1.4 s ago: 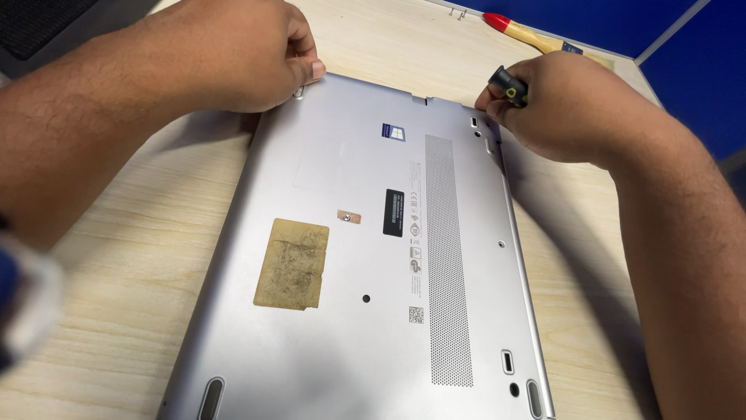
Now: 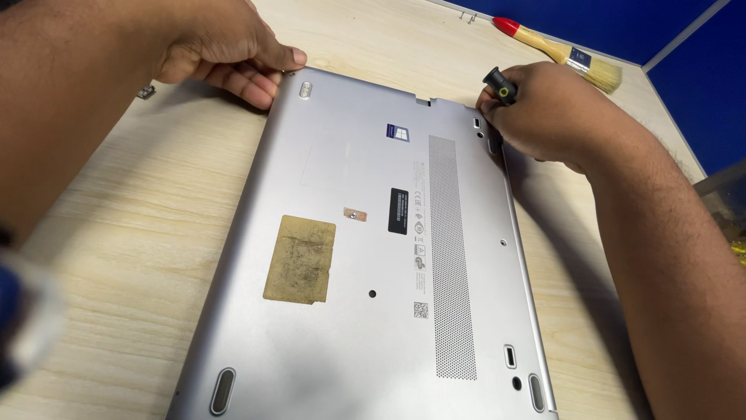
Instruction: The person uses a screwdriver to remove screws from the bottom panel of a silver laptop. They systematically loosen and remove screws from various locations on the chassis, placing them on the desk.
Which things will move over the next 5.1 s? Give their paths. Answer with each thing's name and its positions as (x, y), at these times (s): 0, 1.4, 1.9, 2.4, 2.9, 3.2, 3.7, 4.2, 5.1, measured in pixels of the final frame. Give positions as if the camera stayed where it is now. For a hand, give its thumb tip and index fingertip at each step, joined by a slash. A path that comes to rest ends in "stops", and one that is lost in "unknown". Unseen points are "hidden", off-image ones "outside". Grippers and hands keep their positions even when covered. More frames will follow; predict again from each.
silver laptop: (375, 239) (375, 239) (375, 239) (375, 239) (375, 239) (375, 239) (375, 239) (361, 259) (364, 292)
yellow and black screwdriver: (504, 89) (503, 85) (489, 85) (495, 83) (499, 79) (570, 62) (686, 243) (589, 286) (704, 379)
left hand: (296, 58)/(280, 77) (229, 154)/(174, 116) (350, 62)/(327, 72) (346, 74)/(321, 80) (359, 76)/(318, 70) (364, 73)/(315, 72) (292, 21)/(246, 23) (213, 179)/(200, 143) outside/(171, 239)
right hand: (481, 102)/(495, 112) (486, 102)/(490, 104) (479, 101)/(485, 107) (483, 101)/(496, 106) (481, 100)/(487, 106) (526, 77)/(542, 95) (604, 229)/(588, 248) (529, 289)/(520, 283) outside

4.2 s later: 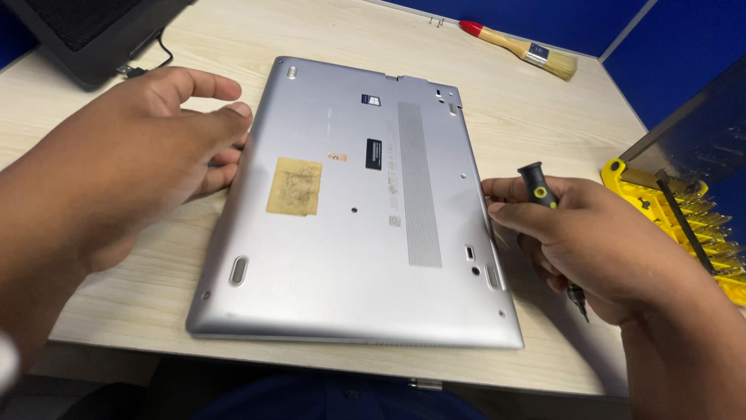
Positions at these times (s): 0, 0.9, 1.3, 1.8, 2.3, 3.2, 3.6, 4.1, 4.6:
yellow and black screwdriver: (545, 204) (635, 255) (608, 256) (644, 260) (634, 354) (666, 412) (618, 371) (581, 341) (575, 325)
left hand: (241, 112)/(227, 100) (304, 342)/(210, 159) (281, 322)/(192, 161) (286, 327)/(196, 169) (291, 325)/(191, 185) (224, 358)/(193, 377) (252, 341)/outside (240, 341)/outside (258, 338)/(214, 410)
right hand: (497, 212)/(493, 214) (741, 222)/(670, 230) (698, 252)/(656, 251) (698, 281)/(660, 240) (606, 373)/(615, 331) (601, 373)/(618, 381) (587, 354)/(603, 356) (556, 345)/(573, 347) (550, 331)/(573, 355)

